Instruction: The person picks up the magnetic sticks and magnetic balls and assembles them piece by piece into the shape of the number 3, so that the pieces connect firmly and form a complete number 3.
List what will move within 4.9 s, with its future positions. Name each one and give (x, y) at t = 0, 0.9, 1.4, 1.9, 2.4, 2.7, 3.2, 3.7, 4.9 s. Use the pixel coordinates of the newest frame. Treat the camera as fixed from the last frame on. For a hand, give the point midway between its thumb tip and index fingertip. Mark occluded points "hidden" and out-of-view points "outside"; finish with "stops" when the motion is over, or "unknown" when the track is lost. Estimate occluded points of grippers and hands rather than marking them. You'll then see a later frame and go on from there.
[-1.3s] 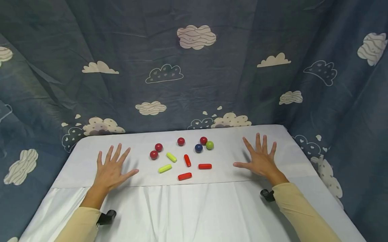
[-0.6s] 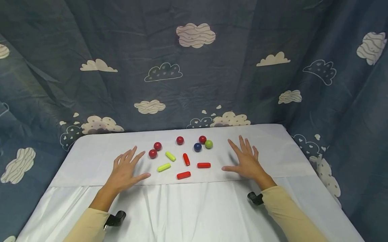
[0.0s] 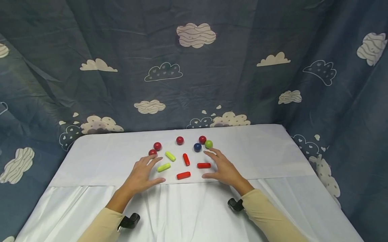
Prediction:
red magnetic stick: (183, 175) (183, 175) (184, 176) (184, 178) (184, 181) (184, 185) (186, 193) (187, 203) (187, 209)
left hand: (169, 168) (180, 172) (180, 174) (184, 177) (185, 182) (187, 186) (188, 195) (190, 205) (191, 210)
right hand: (209, 163) (192, 175) (191, 177) (191, 178) (192, 181) (192, 184) (195, 194) (196, 204) (196, 209)

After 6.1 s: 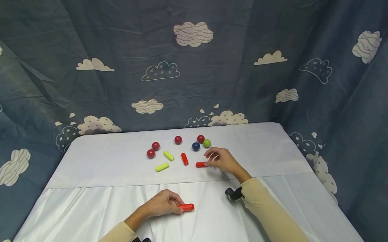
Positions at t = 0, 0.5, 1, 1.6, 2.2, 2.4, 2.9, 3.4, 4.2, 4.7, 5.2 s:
green magnetic ball: (207, 143) (207, 143) (207, 143) (207, 143) (212, 146) (213, 146) (213, 154) (210, 170) (203, 194) (202, 201) (199, 204)
right hand: (210, 160) (214, 141) (211, 142) (212, 143) (216, 145) (216, 146) (217, 153) (213, 170) (208, 195) (206, 202) (204, 203)

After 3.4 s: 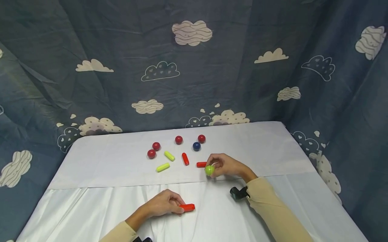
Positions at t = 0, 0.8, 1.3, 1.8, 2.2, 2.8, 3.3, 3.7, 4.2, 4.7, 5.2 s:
green magnetic ball: (210, 170) (203, 194) (202, 202) (200, 204) stops
left hand: (190, 208) (190, 208) (191, 208) (191, 207) (191, 207) (191, 207) (191, 206) (176, 191) (153, 154) (157, 152) (158, 153)
right hand: (213, 170) (209, 195) (207, 202) (205, 204) stops

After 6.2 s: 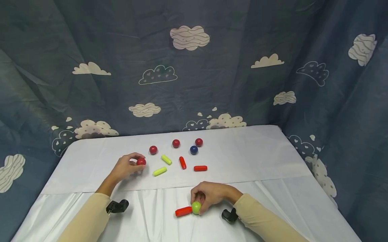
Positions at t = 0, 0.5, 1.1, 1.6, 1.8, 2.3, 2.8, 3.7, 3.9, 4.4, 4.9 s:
red magnetic ball: (141, 163) (151, 180) (161, 200) (167, 210) (168, 210) (169, 210) (169, 210) hidden hidden hidden hidden
left hand: (151, 162) (160, 178) (170, 200) (175, 210) (177, 210) (178, 209) (178, 209) (189, 207) stops
right hand: (201, 209) (202, 207) (202, 207) (202, 207) (202, 207) (201, 207) (201, 207) (201, 207) (201, 207) (201, 207) (204, 181)

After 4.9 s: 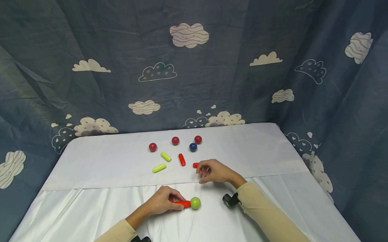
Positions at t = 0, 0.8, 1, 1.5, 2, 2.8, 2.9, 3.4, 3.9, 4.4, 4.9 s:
red magnetic stick: (198, 165) (199, 165) (198, 164) (197, 162) (198, 169) (193, 184) (193, 186) stops
right hand: (203, 177) (200, 165) (200, 166) (200, 163) (200, 164) (196, 180) (196, 181) (196, 184) (196, 185) (197, 184) (201, 168)

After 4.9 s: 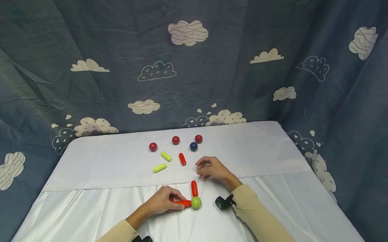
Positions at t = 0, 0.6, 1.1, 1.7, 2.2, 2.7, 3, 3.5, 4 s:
blue magnetic ball: (193, 147) (193, 147) (194, 146) (192, 149) (192, 152) (193, 162) (193, 166) (193, 173) (193, 176)
right hand: (201, 168) (200, 146) (197, 147) (196, 149) (195, 151) (196, 158) (195, 163) (194, 171) (195, 176)

